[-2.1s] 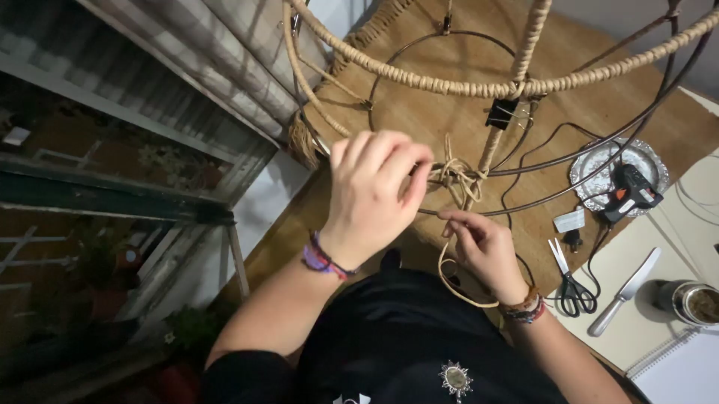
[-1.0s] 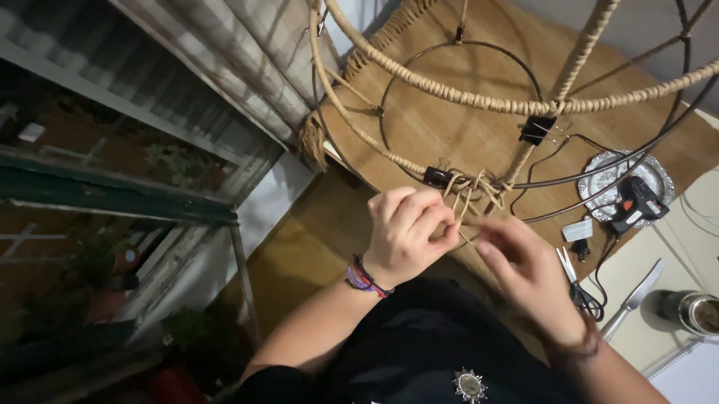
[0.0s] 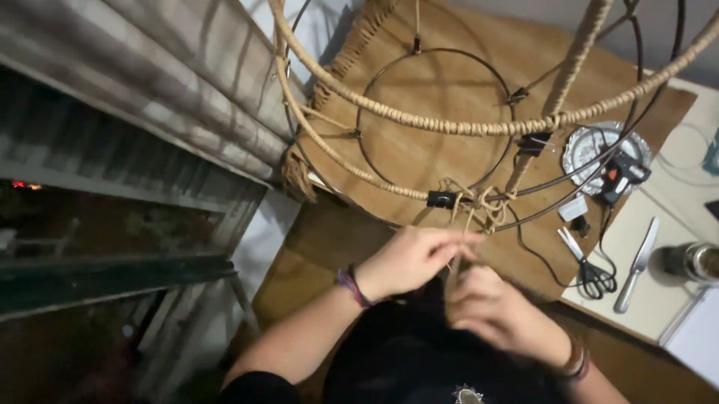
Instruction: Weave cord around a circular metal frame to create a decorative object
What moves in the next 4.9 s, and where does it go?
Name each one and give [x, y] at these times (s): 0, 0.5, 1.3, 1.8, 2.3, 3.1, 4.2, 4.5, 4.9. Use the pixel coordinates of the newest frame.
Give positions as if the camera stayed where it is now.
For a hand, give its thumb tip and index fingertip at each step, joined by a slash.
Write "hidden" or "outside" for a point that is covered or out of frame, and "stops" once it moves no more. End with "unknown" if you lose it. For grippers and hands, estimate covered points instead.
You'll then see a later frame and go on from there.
tan twine cord: [465, 230] [464, 229] [473, 223] [474, 223] [455, 231] [481, 198] stops
left hand: [457, 247]/[484, 239] [457, 240]/[488, 234] [465, 235]/[496, 233] [456, 273]/[477, 275] [440, 290]/[438, 298] [446, 165]/[460, 157] [464, 177]/[463, 172] [467, 181]/[465, 175] [451, 153]/[465, 162]
right hand: [456, 329]/[449, 322] [474, 319]/[481, 326] [467, 302]/[470, 309] [463, 282]/[453, 278] [479, 272]/[447, 257] [500, 210]/[504, 204] [495, 226]/[496, 211] [516, 215]/[523, 209] [515, 221]/[515, 221]

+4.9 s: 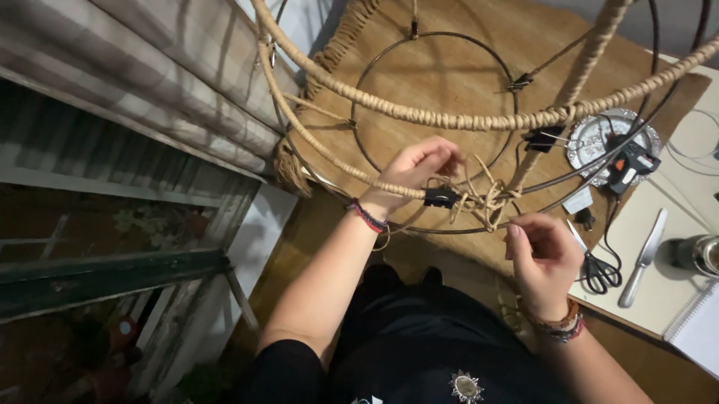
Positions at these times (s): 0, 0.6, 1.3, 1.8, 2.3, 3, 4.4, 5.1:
tan twine cord: [483, 204] [489, 210] [493, 222] [480, 217] [486, 229] [470, 218] [475, 227] [478, 225]
left hand: [445, 154]/[461, 162] [502, 175]/[466, 159] [466, 237]/[499, 229] [477, 258]/[465, 262] [483, 230]/[516, 236] [402, 206]/[404, 183] [478, 308]/[459, 313] [425, 283]/[425, 288]
right hand: [514, 225]/[514, 225] [500, 243]/[498, 236] [495, 270]/[491, 270] [513, 222]/[496, 237] [493, 322]/[514, 327] [495, 216]/[483, 237] [575, 221]/[569, 235] [627, 226]/[620, 254]

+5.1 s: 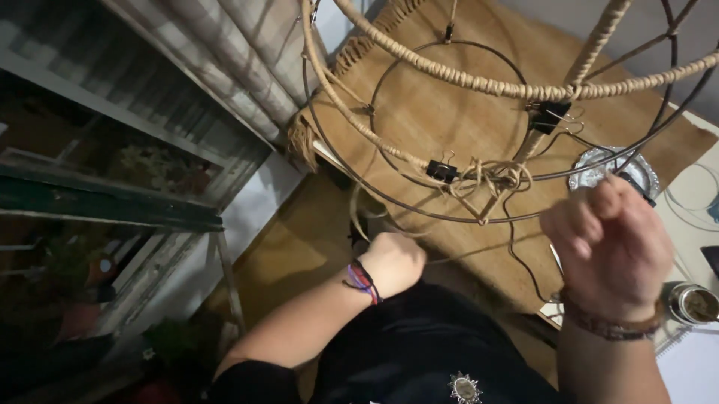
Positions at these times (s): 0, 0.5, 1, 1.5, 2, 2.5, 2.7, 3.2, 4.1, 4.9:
tan twine cord: [477, 200] [475, 201] [476, 198] [486, 203] [481, 201] [482, 186] [480, 181] [499, 176] [478, 200] [484, 201]
left hand: [413, 259]/[413, 264] [432, 276]/[430, 285] [464, 289]/[453, 306] [477, 275]/[468, 295] [466, 241]/[496, 252] [462, 198]/[465, 193] [458, 169]/[457, 163] [489, 174]/[479, 172] [480, 211]/[502, 197] [485, 206]/[526, 214]
right hand: [617, 198]/[606, 222] [577, 205]/[531, 196] [564, 209]/[518, 201] [517, 223]/[473, 210] [479, 278]/[479, 280] [433, 243]/[441, 203] [440, 219]/[448, 186] [454, 215]/[461, 189] [511, 241]/[500, 242] [489, 274]/[483, 275]

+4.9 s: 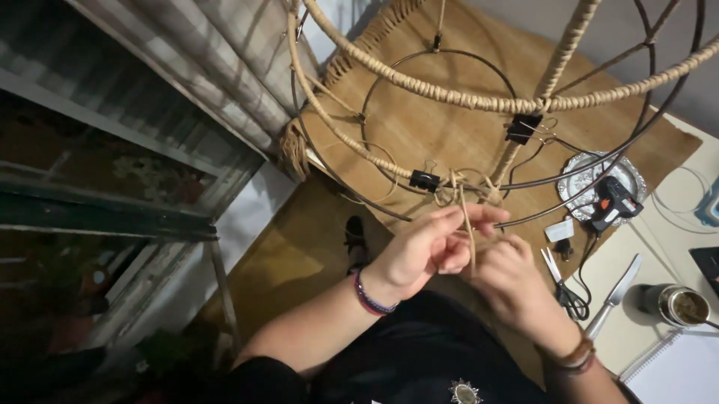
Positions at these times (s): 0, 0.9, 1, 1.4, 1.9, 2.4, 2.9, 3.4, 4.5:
tan twine cord: [464, 208] [451, 208] [463, 218] [470, 213] [475, 229] [458, 212] [456, 218] [448, 210] [453, 243]
left hand: [462, 213]/[503, 220] [484, 265]/[483, 276] [494, 306]/[482, 304] [467, 304]/[474, 312] [459, 308]/[453, 326] [443, 289]/[460, 292] [457, 257]/[489, 245] [458, 274]/[478, 288] [448, 229]/[463, 224]
right hand: [472, 280]/[466, 280] [504, 249]/[485, 246] [513, 243]/[477, 240] [475, 292]/[459, 278] [486, 268]/[454, 251] [492, 285]/[466, 274] [464, 311]/[452, 313] [470, 305]/[445, 272] [475, 288]/[458, 289]

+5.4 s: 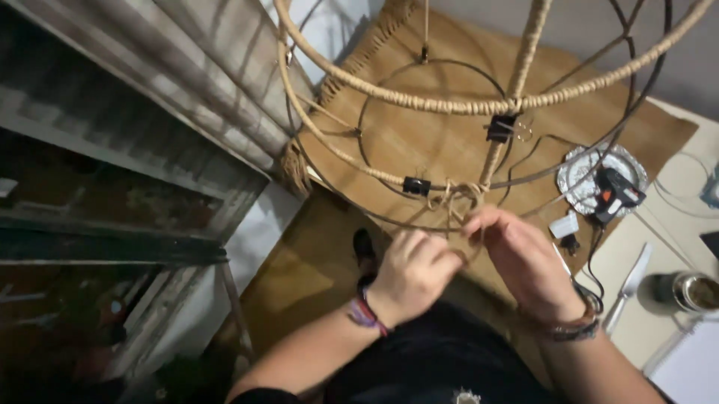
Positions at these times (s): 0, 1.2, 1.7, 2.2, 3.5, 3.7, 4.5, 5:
tan twine cord: [458, 208] [442, 219] [469, 215] [477, 213] [478, 210] [459, 219] [458, 224] [462, 217]
left hand: [464, 256]/[458, 258] [447, 227]/[457, 211] [490, 285]/[485, 287] [431, 233]/[436, 209] [448, 286]/[455, 284] [471, 286]/[500, 292] [459, 267]/[478, 245] [463, 257]/[488, 245]
right hand: [513, 229]/[476, 232] [447, 209]/[453, 202] [502, 236]/[471, 239] [523, 322]/[499, 320] [547, 256]/[534, 291] [476, 287]/[459, 275] [464, 308]/[464, 307] [470, 302]/[461, 293]

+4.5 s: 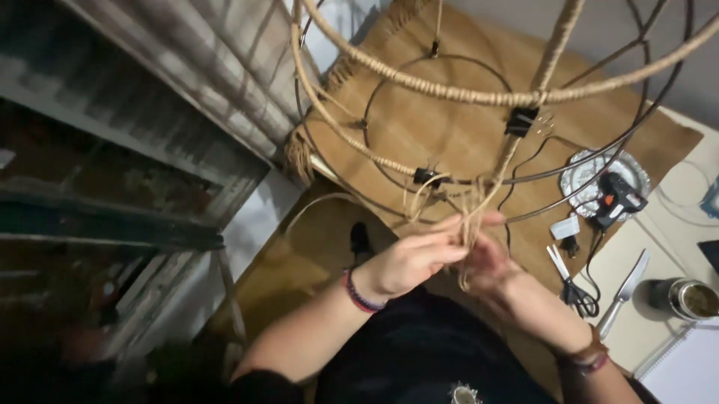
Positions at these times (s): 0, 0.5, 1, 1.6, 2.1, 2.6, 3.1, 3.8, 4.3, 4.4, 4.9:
tan twine cord: [467, 213] [472, 206] [467, 205] [454, 213] [438, 219] [430, 206] [422, 192] [418, 200] [437, 208] [438, 207] [380, 184]
left hand: [468, 256]/[488, 235] [473, 246]/[499, 235] [468, 236]/[490, 245] [467, 295]/[465, 298] [466, 286]/[477, 270] [449, 292]/[457, 284] [399, 204]/[404, 186] [440, 123]/[465, 115] [427, 204]/[436, 179] [443, 200]/[455, 180] [434, 194]/[444, 209]
right hand: [468, 298]/[467, 297] [474, 292]/[465, 283] [483, 284]/[471, 275] [528, 271]/[495, 246] [512, 269]/[490, 262] [540, 260]/[506, 245] [475, 263]/[463, 245] [431, 236]/[432, 226] [426, 273]/[444, 235] [434, 245]/[454, 209] [426, 167]/[442, 152]

